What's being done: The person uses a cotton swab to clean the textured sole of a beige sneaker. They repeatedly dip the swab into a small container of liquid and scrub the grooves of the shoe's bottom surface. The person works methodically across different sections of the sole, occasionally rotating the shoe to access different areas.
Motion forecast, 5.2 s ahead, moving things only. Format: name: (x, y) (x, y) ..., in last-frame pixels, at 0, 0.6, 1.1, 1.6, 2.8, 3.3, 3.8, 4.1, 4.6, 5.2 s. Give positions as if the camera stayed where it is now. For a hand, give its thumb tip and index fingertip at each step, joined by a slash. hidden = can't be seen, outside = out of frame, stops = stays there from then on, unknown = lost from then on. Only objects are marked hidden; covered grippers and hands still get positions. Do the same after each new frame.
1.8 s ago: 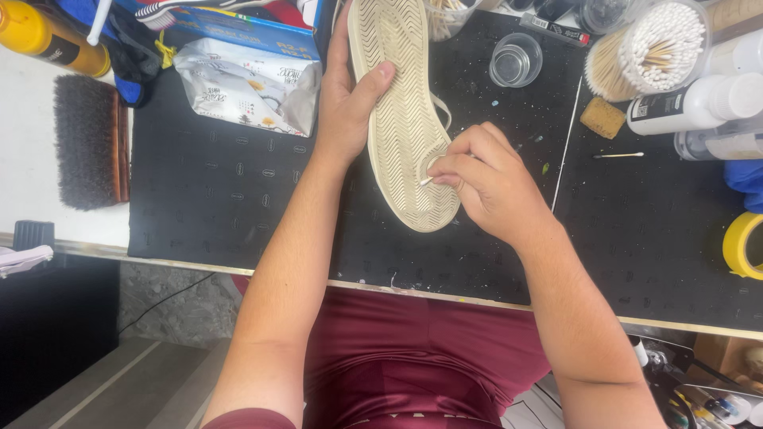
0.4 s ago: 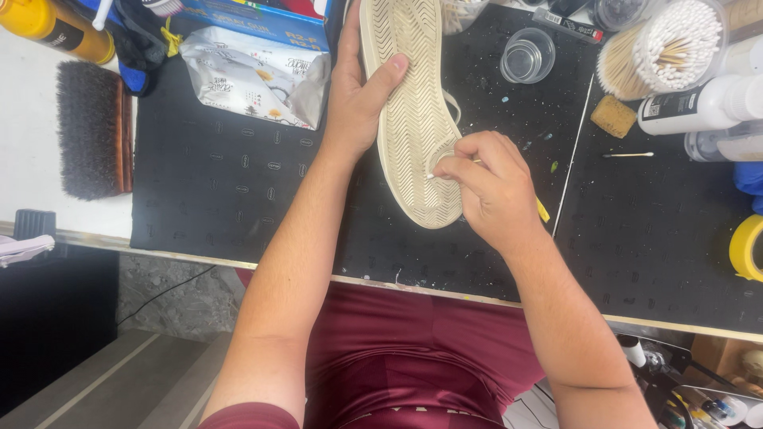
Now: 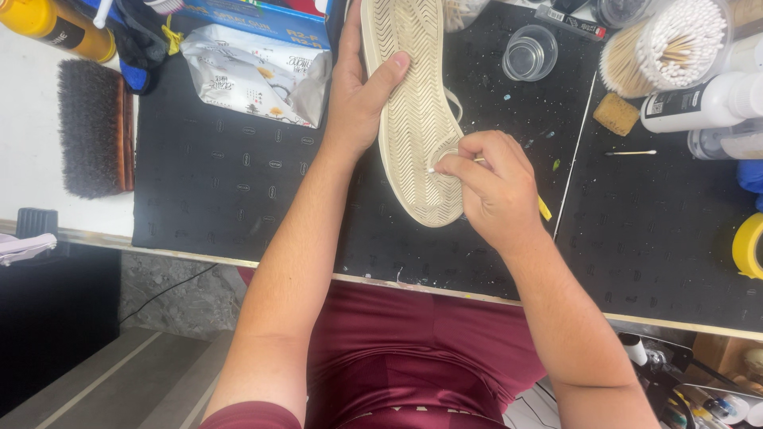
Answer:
wooden cotton swab: (447, 166) (453, 176) (448, 169) (452, 179) (452, 179) (460, 186) (478, 182) (562, 129) outside hidden
right hand: (461, 173)/(443, 164) (460, 179)/(443, 175) (456, 174)/(440, 170) (457, 185)/(444, 180) (456, 181)/(445, 180) (464, 186)/(451, 185) (483, 182)/(478, 178) (548, 123)/(556, 119) outside (549, 26)/(563, 15)

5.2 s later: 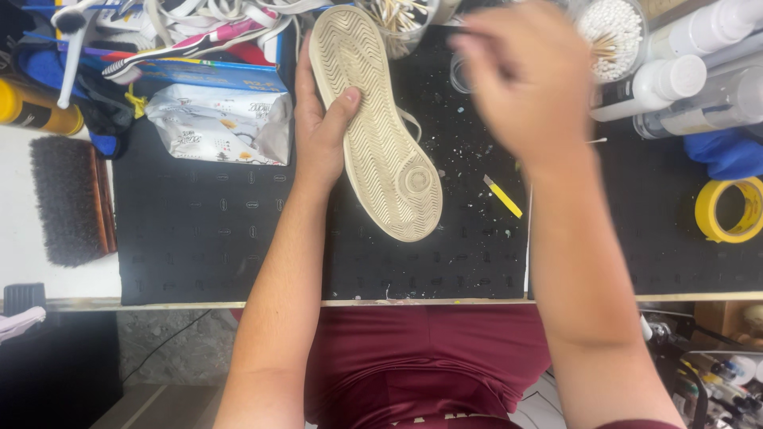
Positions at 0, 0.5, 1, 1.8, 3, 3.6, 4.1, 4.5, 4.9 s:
wooden cotton swab: hidden hidden (667, 42) (514, 122) (436, 197) (426, 196) (432, 203) stops
right hand: (478, 47)/(487, 36) (652, 69)/(637, 63) (674, 68)/(676, 48) (522, 137)/(525, 114) (436, 203)/(433, 196) (426, 204)/(419, 196) stops

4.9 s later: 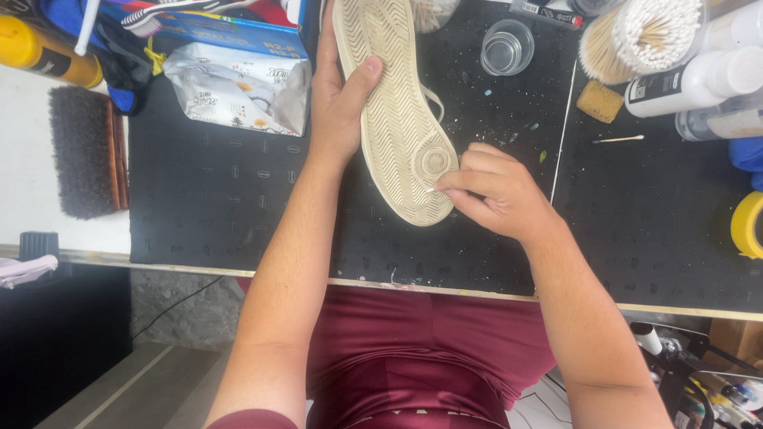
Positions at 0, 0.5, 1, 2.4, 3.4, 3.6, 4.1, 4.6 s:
wooden cotton swab: (449, 186) (441, 171) (442, 172) (430, 159) (444, 177) (447, 185) (538, 56) (544, 51)
left hand: (378, 61)/outside (376, 60)/(343, 1) (375, 60)/outside (372, 57)/outside (373, 57)/outside (371, 58)/outside (373, 76)/(316, 25) (416, 175)/(418, 77)
right hand: (445, 188)/(438, 181) (442, 182)/(436, 172) (441, 183)/(434, 175) (431, 168)/(424, 161) (444, 190)/(438, 181) (447, 193)/(441, 184) (539, 61)/(538, 64) (540, 56)/(538, 55)

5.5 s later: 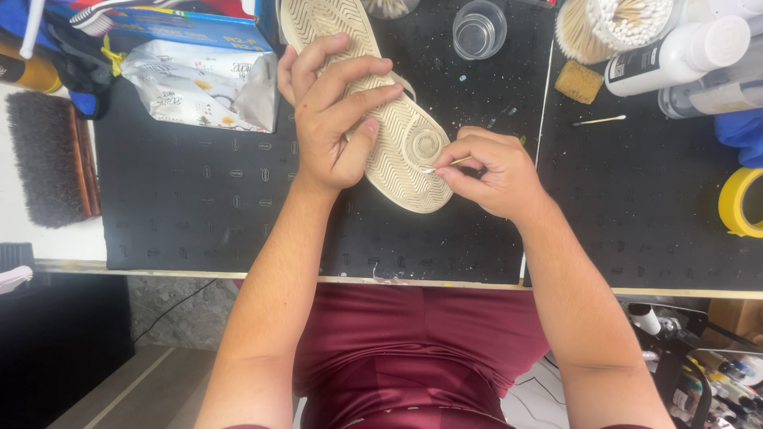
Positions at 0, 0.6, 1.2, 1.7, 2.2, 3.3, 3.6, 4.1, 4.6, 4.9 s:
left hand: (376, 127)/(397, 95) (369, 128)/(393, 96) (367, 128)/(391, 95) (366, 129)/(392, 99) (368, 128)/(392, 102) (368, 127)/(360, 65) (369, 126)/(359, 63) (369, 128)/(367, 67) (363, 154)/(396, 92) (358, 138)/(424, 78)

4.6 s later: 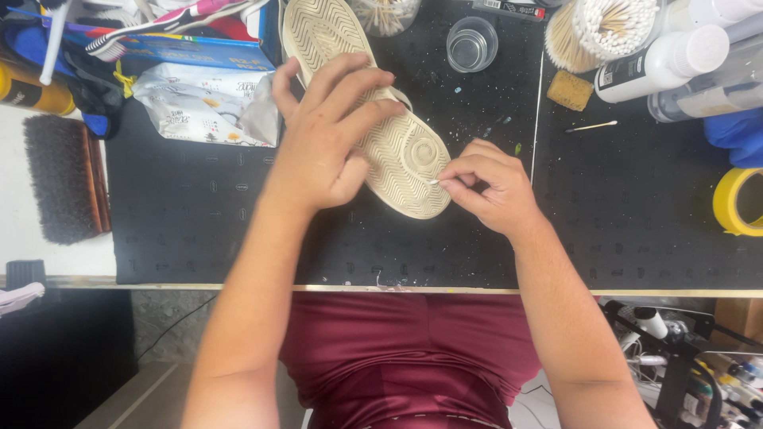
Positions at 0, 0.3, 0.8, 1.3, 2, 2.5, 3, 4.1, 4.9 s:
beige sneaker: (365, 108) (364, 107) (355, 145) (317, 143) (319, 141) stops
wooden cotton swab: (453, 178) (452, 179) (523, 132) (494, 61) (468, 108) (444, 124) stops
white pack of wet wipes: (209, 105) (209, 105) (201, 99) (186, 101) stops
left hand: (363, 161)/(394, 103) (358, 146)/(421, 89) (359, 194)/(394, 113) (371, 192)/(358, 86) (382, 194)/(363, 86) stops
right hand: (444, 182)/(446, 175) (447, 181)/(448, 174) (518, 134)/(518, 127) (492, 58)/(493, 58) (466, 106)/(462, 104) (438, 131)/(437, 126) stops

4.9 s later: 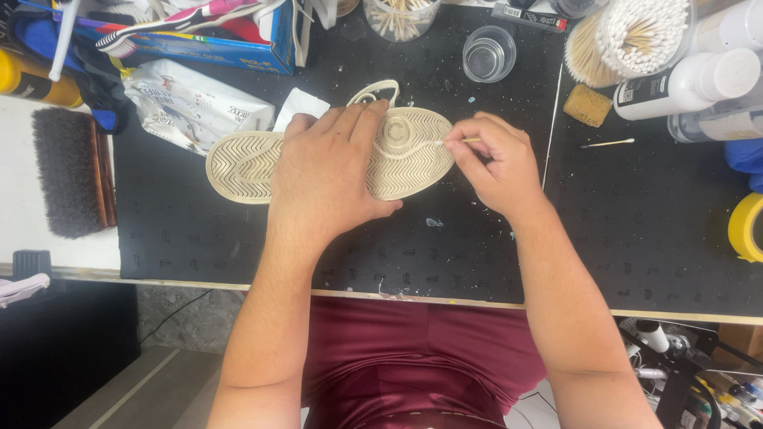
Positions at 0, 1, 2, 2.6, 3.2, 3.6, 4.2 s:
wooden cotton swab: (460, 141) (456, 140) (460, 148) (460, 150) (519, 63) (501, 62) (507, 61)
right hand: (451, 145)/(452, 140) (451, 145)/(453, 139) (450, 150)/(450, 147) (452, 155)/(454, 144) (510, 67)/(516, 61) (494, 62)/(502, 57) (502, 65)/(513, 64)

